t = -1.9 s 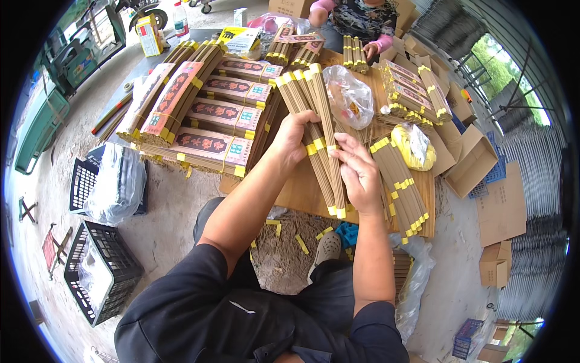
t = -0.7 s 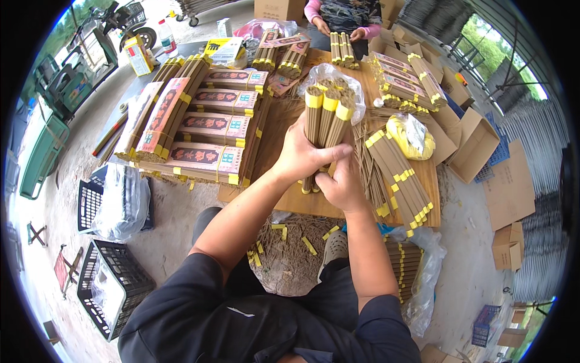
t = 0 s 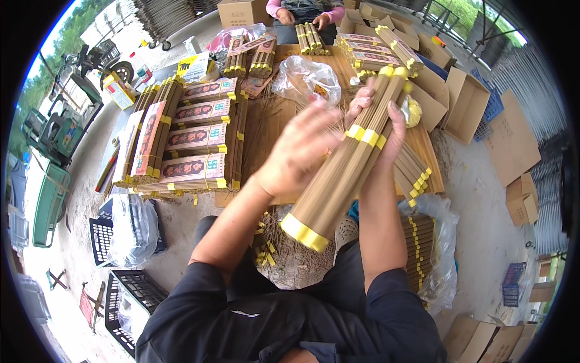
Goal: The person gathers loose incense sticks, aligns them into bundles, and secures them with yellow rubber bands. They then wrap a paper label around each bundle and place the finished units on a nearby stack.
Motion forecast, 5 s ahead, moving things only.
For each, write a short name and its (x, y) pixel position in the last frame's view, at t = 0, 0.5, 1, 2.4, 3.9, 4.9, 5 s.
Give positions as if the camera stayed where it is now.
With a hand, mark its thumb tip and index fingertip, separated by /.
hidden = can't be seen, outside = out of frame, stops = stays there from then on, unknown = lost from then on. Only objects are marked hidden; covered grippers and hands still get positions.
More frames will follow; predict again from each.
bunch of yellow-banded incense bundles: (352, 154) (313, 129) (301, 127) (256, 136) (261, 123) (275, 120) (275, 118)
handful of yellow-banded incense bundles: hidden hidden hidden hidden (418, 248) (370, 116) (349, 105)
left hand: (333, 160)/(342, 129) (320, 174)/(308, 127) (310, 166)/(293, 119) (276, 140)/(269, 129) (284, 142)/(270, 124) (293, 144)/(277, 129) (292, 144)/(275, 123)
right hand: (394, 107)/(371, 86) (291, 138)/(312, 101) (279, 143)/(286, 108) (399, 229)/(405, 239) (394, 253)/(422, 249) (328, 158)/(354, 133) (313, 148)/(334, 123)

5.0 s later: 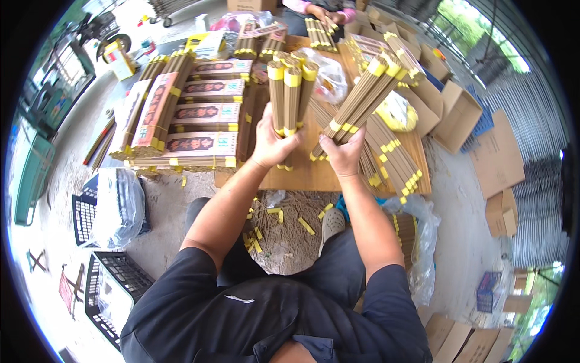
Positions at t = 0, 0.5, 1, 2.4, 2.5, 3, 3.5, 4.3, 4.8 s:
bunch of yellow-banded incense bundles: (290, 104) (310, 111) (309, 108) (314, 105) (315, 104) (311, 105) (312, 103) (307, 103) (312, 103)
handful of yellow-banded incense bundles: (361, 103) (333, 114) hidden hidden hidden hidden hidden (345, 115) (348, 115)
left hand: (303, 132)/(288, 109) (312, 145)/(297, 106) (316, 141)/(298, 103) (329, 126)/(311, 88) (329, 126)/(312, 89) (324, 132)/(303, 94) (321, 127)/(308, 96) (315, 125)/(305, 94) (326, 127)/(308, 92)
right hand: (322, 137)/(344, 117) (311, 134)/(330, 95) (321, 112)/(335, 82) (358, 96)/(339, 78) (359, 97)/(342, 77) (347, 98)/(339, 82) (340, 97)/(340, 83) (330, 105)/(342, 100) (323, 109)/(345, 97)

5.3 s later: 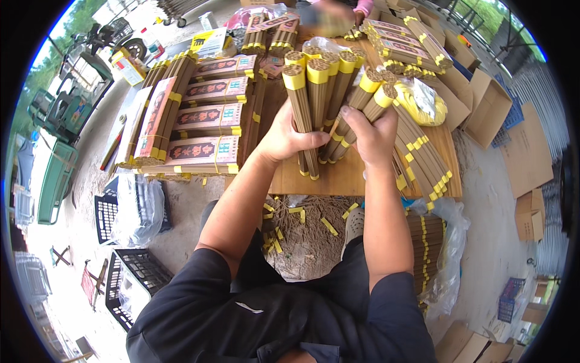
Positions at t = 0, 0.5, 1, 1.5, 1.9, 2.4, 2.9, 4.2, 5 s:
bunch of yellow-banded incense bundles: (315, 104) (286, 97) (289, 97) (291, 96) (285, 100) (281, 108) (276, 104) (289, 99) (306, 97)
handful of yellow-banded incense bundles: (361, 113) (332, 87) (426, 60) (409, 123) (420, 136) (420, 136) (420, 136) hidden hidden
handful of yellow-banded incense bundles: hidden hidden hidden hidden hidden hidden hidden (450, 238) (348, 106)
left hand: (327, 140)/(323, 94) (316, 108)/(296, 82) (318, 106)/(298, 89) (319, 105)/(301, 89) (310, 104)/(287, 79) (292, 98)/(281, 80) (285, 92)/(276, 78) (316, 106)/(299, 90) (327, 118)/(312, 83)
right hand: (346, 107)/(354, 97) (314, 92)/(331, 84) (419, 79)/(431, 69) (396, 111)/(410, 93) (474, 157)/(477, 154) (407, 248)/(413, 260) (412, 246)/(418, 260) (408, 238)/(428, 227) (324, 123)/(348, 95)

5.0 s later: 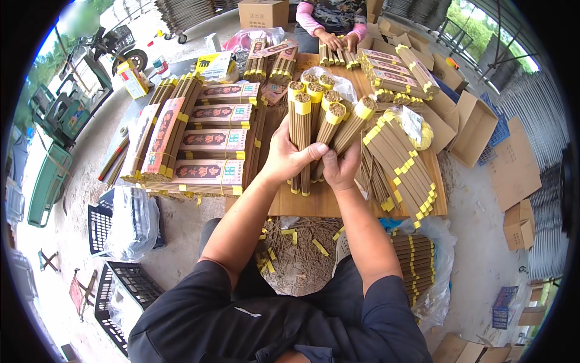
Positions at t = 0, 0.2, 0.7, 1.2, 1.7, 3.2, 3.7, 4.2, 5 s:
bunch of yellow-banded incense bundles: (306, 127) (304, 129) (321, 133) (322, 133) (313, 134) (290, 141) (293, 142) (294, 142) (317, 135)
handful of yellow-banded incense bundles: (343, 134) (339, 137) (348, 134) (348, 143) (388, 137) (408, 158) (408, 158) (408, 158) hidden
left hand: (325, 147)/(312, 113) (324, 145)/(308, 111) (333, 158)/(314, 111) (336, 161)/(310, 107) (330, 152)/(310, 113) (298, 133)/(292, 110) (301, 135)/(291, 104) (302, 138)/(295, 113) (335, 148)/(317, 106)
right hand: (322, 151)/(343, 125) (330, 145)/(346, 118) (342, 136)/(353, 108) (337, 139)/(343, 113) (394, 110)/(389, 112) (399, 274)/(403, 283) (405, 273)/(408, 287) (405, 274)/(408, 282) (356, 157)/(367, 153)

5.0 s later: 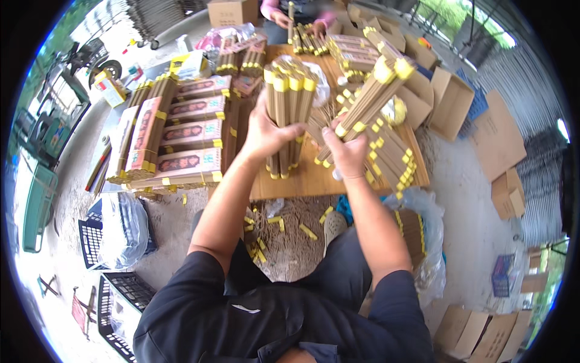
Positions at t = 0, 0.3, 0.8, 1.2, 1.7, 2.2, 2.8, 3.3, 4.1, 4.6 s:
bunch of yellow-banded incense bundles: (288, 116) (289, 115) (298, 116) stops
handful of yellow-banded incense bundles: (367, 107) (333, 118) (324, 109) hidden hidden hidden hidden hidden hidden hidden
left hand: (306, 126)/(286, 89) (306, 127)/(283, 85) (311, 136)/(291, 92) (311, 134)/(293, 93) (310, 133)/(294, 94) (312, 134)/(293, 92) (311, 133)/(291, 92) (311, 136)/(293, 96) stops
right hand: (328, 133)/(339, 128) (313, 120)/(321, 107) (328, 111)/(322, 88) (330, 103)/(318, 90) (343, 103)/(322, 85) (342, 103)/(322, 85) (339, 103)/(327, 85) (335, 97)/(327, 82) (329, 106)/(325, 88) (331, 104)/(329, 86)

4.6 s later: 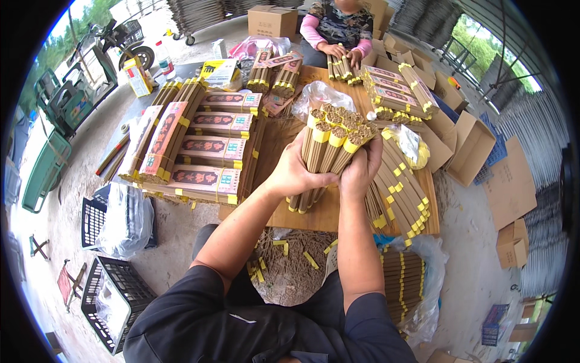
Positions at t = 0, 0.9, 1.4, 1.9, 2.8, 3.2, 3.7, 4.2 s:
left hand: (337, 180)/(325, 128) (334, 170)/(325, 126) (337, 176)/(319, 124) (328, 187)/(315, 124) (329, 195)/(321, 137) (325, 184)/(307, 136) (328, 179)/(314, 135) (330, 190)/(318, 139)
right hand: (358, 145)/(360, 126) (384, 140)/(384, 125) (339, 152)/(347, 107) (339, 153)/(339, 122) (326, 162)/(337, 131) (320, 154)/(338, 121) (341, 147)/(347, 132) (356, 152)/(354, 122)

